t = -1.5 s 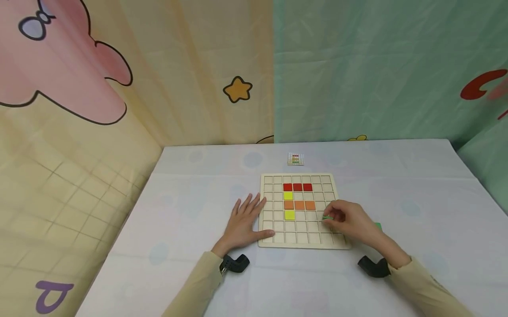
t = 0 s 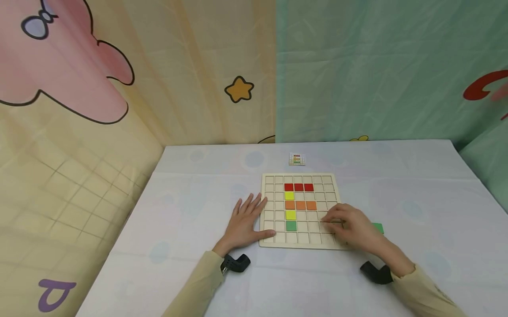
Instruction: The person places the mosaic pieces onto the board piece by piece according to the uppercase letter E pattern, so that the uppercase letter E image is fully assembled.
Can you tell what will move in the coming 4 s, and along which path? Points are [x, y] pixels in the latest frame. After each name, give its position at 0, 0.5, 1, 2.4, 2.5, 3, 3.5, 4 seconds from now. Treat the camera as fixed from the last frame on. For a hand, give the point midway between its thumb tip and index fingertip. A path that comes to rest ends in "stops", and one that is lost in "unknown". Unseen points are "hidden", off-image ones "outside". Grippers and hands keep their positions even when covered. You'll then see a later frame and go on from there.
green square mosaic tile: [365, 227] [365, 226] [350, 219] [302, 227] stops
green square mosaic tile: [379, 227] [379, 227] [379, 227] [379, 227] [379, 227] [378, 230] [378, 232] [363, 225]
right hand: [324, 227] [365, 230] [349, 224] [302, 228] [302, 228] [344, 228] [374, 237] [357, 229]

